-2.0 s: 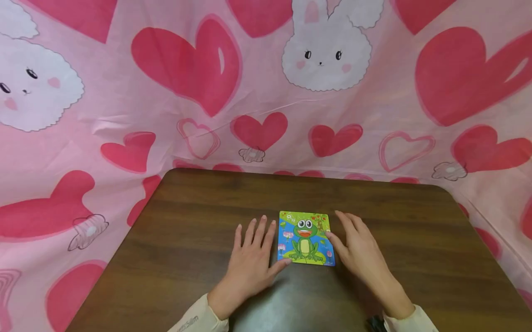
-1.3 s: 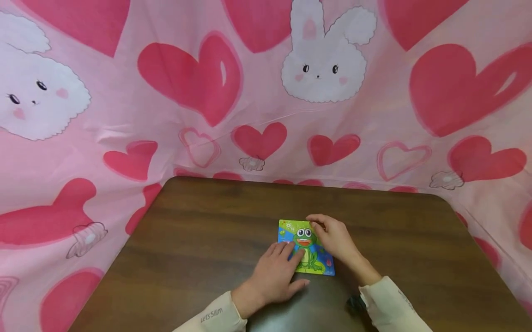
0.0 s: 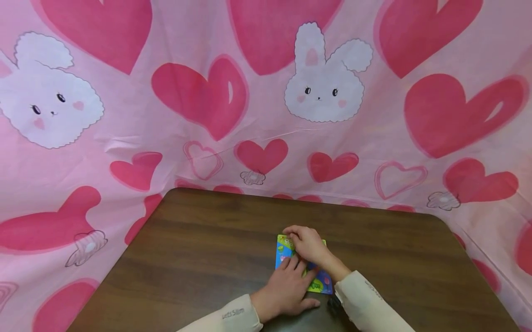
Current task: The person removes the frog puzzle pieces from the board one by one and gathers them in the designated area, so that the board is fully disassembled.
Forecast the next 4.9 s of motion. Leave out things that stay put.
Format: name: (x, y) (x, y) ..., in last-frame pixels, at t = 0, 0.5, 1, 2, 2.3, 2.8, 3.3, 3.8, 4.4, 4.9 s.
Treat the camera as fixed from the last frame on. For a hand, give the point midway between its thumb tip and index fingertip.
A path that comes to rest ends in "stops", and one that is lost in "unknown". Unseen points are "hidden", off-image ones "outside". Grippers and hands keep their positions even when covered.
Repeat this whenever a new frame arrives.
green and blue corner puzzle piece: (286, 243) (286, 243) (286, 243) (286, 243) (286, 243) (284, 242) (284, 243) (284, 243) (290, 239) (304, 234)
right hand: (286, 236) (285, 237) (284, 236) (283, 235) (283, 236) (282, 237) (282, 236) (283, 239) (287, 234) (301, 225)

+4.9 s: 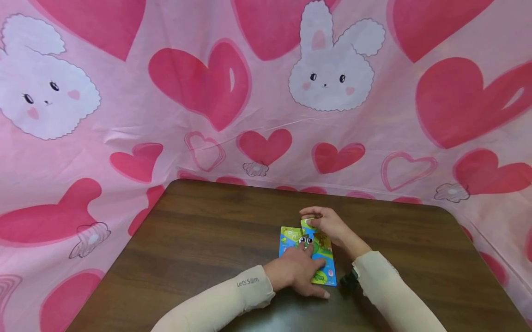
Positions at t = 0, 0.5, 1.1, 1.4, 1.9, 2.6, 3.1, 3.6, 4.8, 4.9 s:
green and blue corner puzzle piece: (308, 227) (330, 225) (352, 229) (357, 231) (360, 234) stops
right hand: (304, 218) (328, 214) (351, 218) (356, 220) (359, 224) (365, 221) (373, 218) (369, 216) (344, 215) (341, 215)

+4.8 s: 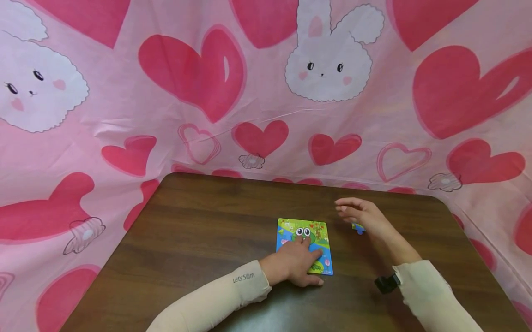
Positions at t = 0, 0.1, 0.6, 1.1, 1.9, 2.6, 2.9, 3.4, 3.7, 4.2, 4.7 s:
right hand: (340, 206) (338, 207) (322, 210) (315, 212) (303, 214) (299, 219) stops

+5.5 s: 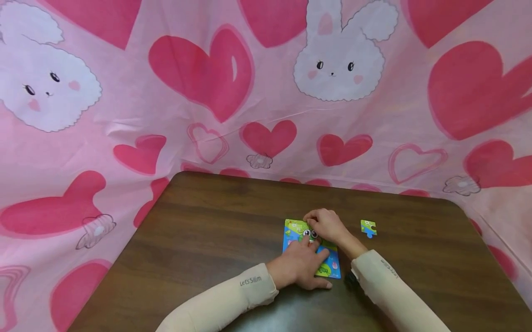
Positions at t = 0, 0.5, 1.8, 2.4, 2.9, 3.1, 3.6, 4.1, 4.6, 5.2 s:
puzzle piece with frog eyes: (310, 231) (311, 231) (311, 231) (312, 227) (322, 223) (329, 222) (356, 222) (381, 224) (397, 230) (396, 231)
right hand: (307, 221) (307, 221) (308, 224) (309, 219) (319, 215) (326, 213) (351, 211) (375, 213) (391, 221) (395, 222)

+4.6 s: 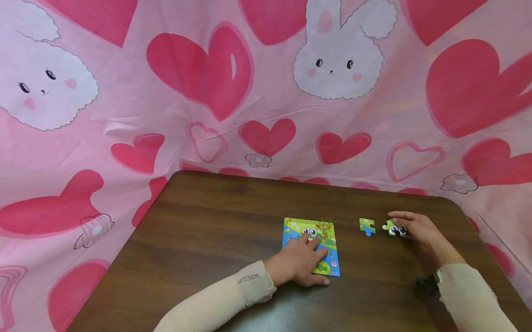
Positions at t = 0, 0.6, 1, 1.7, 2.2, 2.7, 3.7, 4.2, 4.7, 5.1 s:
right hand: (390, 219) (393, 220) (396, 221) (405, 219) (380, 211) (350, 212) (326, 215) (323, 217) stops

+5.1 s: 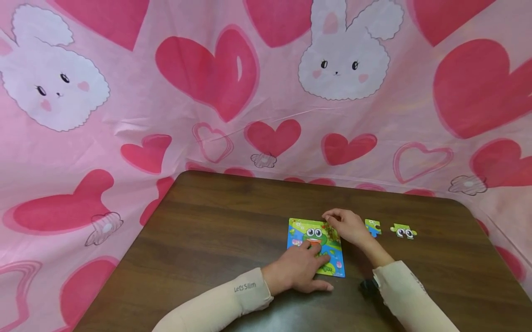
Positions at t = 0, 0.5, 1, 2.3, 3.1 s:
green corner puzzle piece with tree: (331, 232) (329, 234) (331, 235) (331, 242) (349, 230)
right hand: (325, 219) (322, 222) (324, 221) (325, 229) (348, 217)

